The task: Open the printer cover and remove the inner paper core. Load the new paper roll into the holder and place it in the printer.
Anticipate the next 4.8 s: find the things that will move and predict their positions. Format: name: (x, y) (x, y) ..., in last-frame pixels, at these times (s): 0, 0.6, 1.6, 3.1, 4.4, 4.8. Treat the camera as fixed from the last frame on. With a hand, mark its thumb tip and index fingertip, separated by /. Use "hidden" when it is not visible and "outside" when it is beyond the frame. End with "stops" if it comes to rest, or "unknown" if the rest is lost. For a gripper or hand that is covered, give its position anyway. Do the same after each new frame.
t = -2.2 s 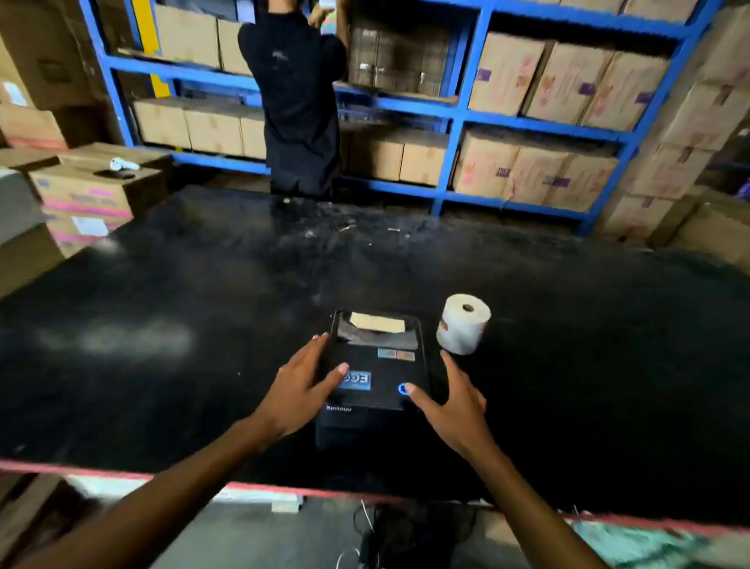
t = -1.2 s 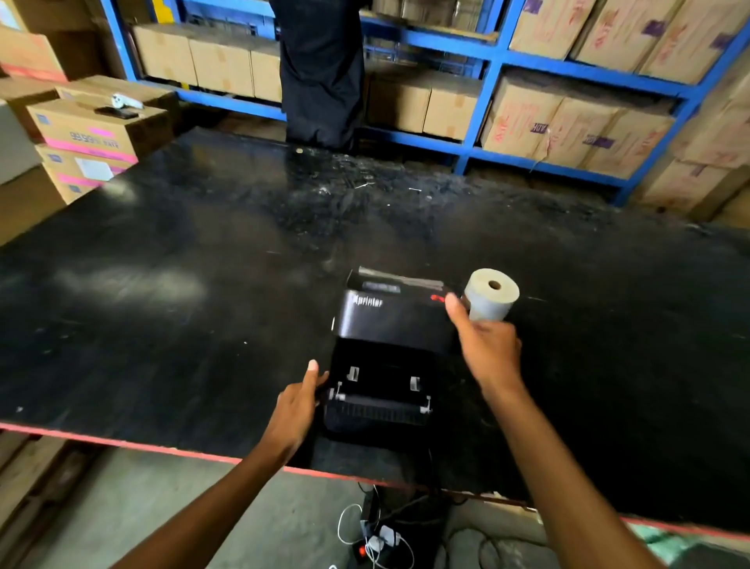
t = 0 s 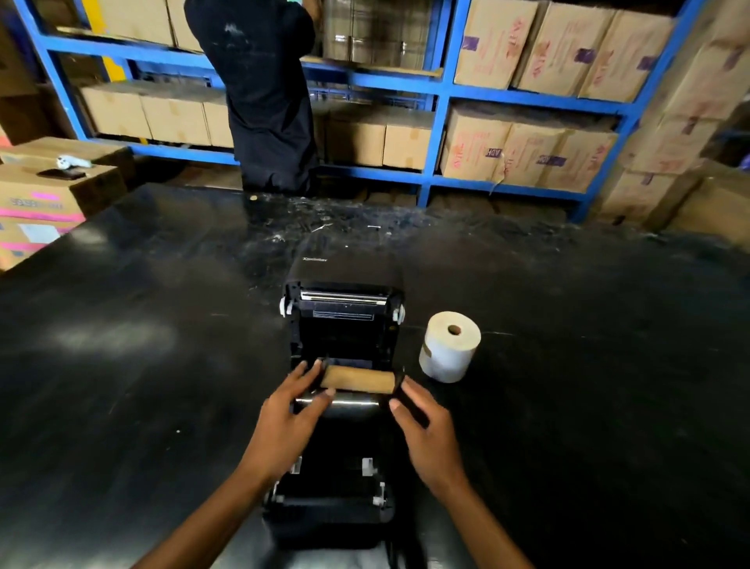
white paper roll: (449, 347) (449, 347) (449, 347) (491, 356) (504, 391) (496, 402)
brown cardboard core: (359, 379) (530, 402) (466, 399) (500, 431) stops
black roll holder spindle: (398, 382) (554, 412) (512, 437) (480, 459) stops
black holder end plate: (321, 375) (449, 380) hidden hidden hidden hidden
strip of brown tape: (425, 351) hidden hidden (507, 330) (574, 477) (570, 484)
left hand: (331, 392)/(324, 360) (455, 397)/(450, 378) (431, 410)/(429, 397) (473, 327)/(486, 343) (501, 367)/(502, 378) (490, 376)/(493, 389)
right hand: (390, 404)/(394, 377) (552, 413)/(552, 401) (546, 432)/(543, 424) (511, 356)/(507, 352) (554, 466)/(562, 473) (552, 493)/(549, 452)

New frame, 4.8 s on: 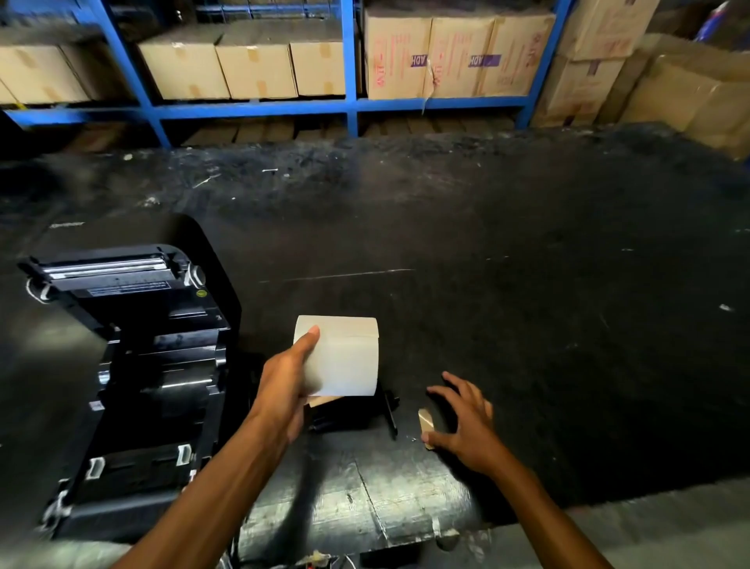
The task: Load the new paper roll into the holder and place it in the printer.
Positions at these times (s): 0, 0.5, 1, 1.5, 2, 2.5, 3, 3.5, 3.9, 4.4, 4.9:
white paper roll: (337, 355) (306, 356) (303, 343) (299, 335) (316, 320) (356, 315) (400, 335) (389, 337) (345, 338) (280, 344) (120, 380)
black roll holder spindle: (357, 413) (365, 405) (381, 319) (371, 318) (365, 322) (359, 326) (354, 330) (343, 335) hidden hidden hidden
black holder end plate: hidden hidden hidden hidden hidden hidden (321, 354) (326, 324) (293, 335) (219, 351) hidden
left hand: (319, 330)/(330, 342) (282, 331)/(294, 337) (263, 326)/(272, 325) (268, 313)/(282, 312) (289, 295)/(297, 296) (327, 290)/(325, 290) (304, 360)/(307, 340) (325, 345)/(324, 332) (292, 366)/(280, 329) (195, 358)/(211, 333) (62, 370)/(92, 378)
right hand: (420, 435)/(425, 392) (383, 387)/(393, 379) (416, 314)/(419, 313) (382, 318)/(390, 304) (353, 298)/(357, 271) (373, 291)/(367, 281) (422, 308)/(409, 313) (410, 310)/(398, 311) (366, 307)/(351, 311) (294, 315)/(292, 303) (132, 355)/(168, 314)

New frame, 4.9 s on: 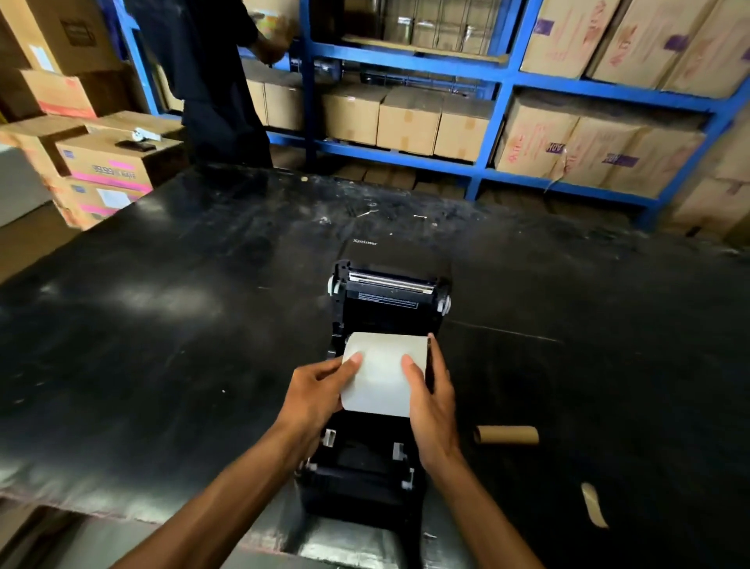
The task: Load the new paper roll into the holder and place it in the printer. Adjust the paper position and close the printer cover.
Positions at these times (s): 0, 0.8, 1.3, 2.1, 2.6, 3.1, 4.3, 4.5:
white paper roll: (384, 374) (366, 381) (372, 387) stops
left hand: (364, 355)/(373, 367) (343, 367)/(350, 371) (346, 384)/(351, 368) (350, 391)/(344, 379) (339, 402)/(326, 404) (335, 416)/(328, 413) (324, 420)/(318, 410) (324, 421)/(315, 413)
right hand: (402, 358)/(424, 332) (382, 365)/(406, 339) (390, 388)/(406, 363) (392, 402)/(401, 415) (393, 428)/(390, 434) (393, 441)/(390, 447) stops

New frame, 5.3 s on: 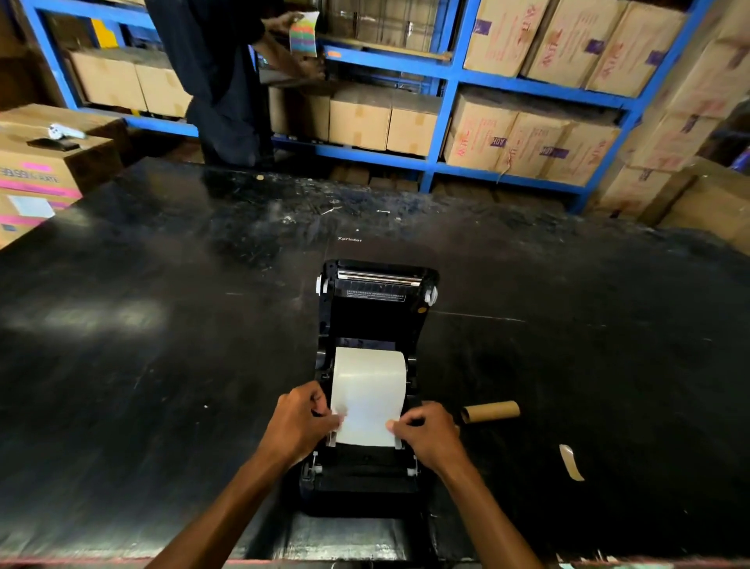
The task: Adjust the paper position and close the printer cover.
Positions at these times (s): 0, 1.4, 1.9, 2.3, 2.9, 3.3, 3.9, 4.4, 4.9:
left hand: (331, 420)/(319, 418) (328, 425)/(325, 422) (326, 423)/(321, 418) (323, 413)/(319, 416) (324, 415)/(318, 418) (359, 468)/(355, 449) (325, 529)/(343, 524) outside (294, 475)/(296, 465)
right hand: (385, 422)/(396, 439) (389, 426)/(390, 431) (389, 422)/(391, 432) (389, 429)/(393, 441) (382, 484)/(387, 471) (393, 472)/(388, 471) (405, 519)/(392, 514) (405, 565)/(391, 560) (404, 457)/(397, 456)

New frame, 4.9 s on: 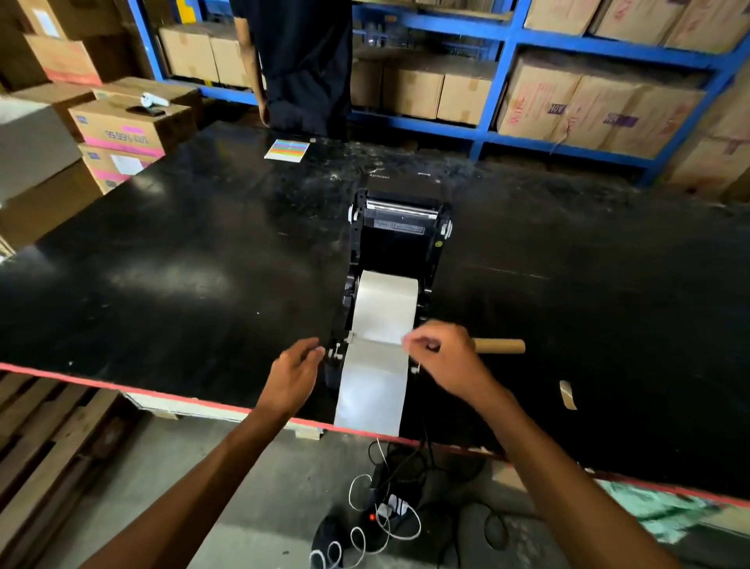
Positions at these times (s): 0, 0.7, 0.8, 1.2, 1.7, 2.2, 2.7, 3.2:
black label printer cover: (401, 218) (395, 224) (395, 244) (388, 288) (386, 304) stops
left hand: (321, 348)/(323, 346) (310, 321)/(333, 355) (305, 318)/(328, 353) (311, 299)/(309, 326) (337, 320)/(318, 328) (336, 325)/(300, 322) (334, 329)/(303, 325) (333, 329)/(308, 330)
right hand: (406, 345)/(401, 343) (424, 221)/(426, 226) (421, 251)/(423, 254) (403, 330)/(421, 281) (416, 341)/(438, 309) (417, 346)/(413, 333) stops

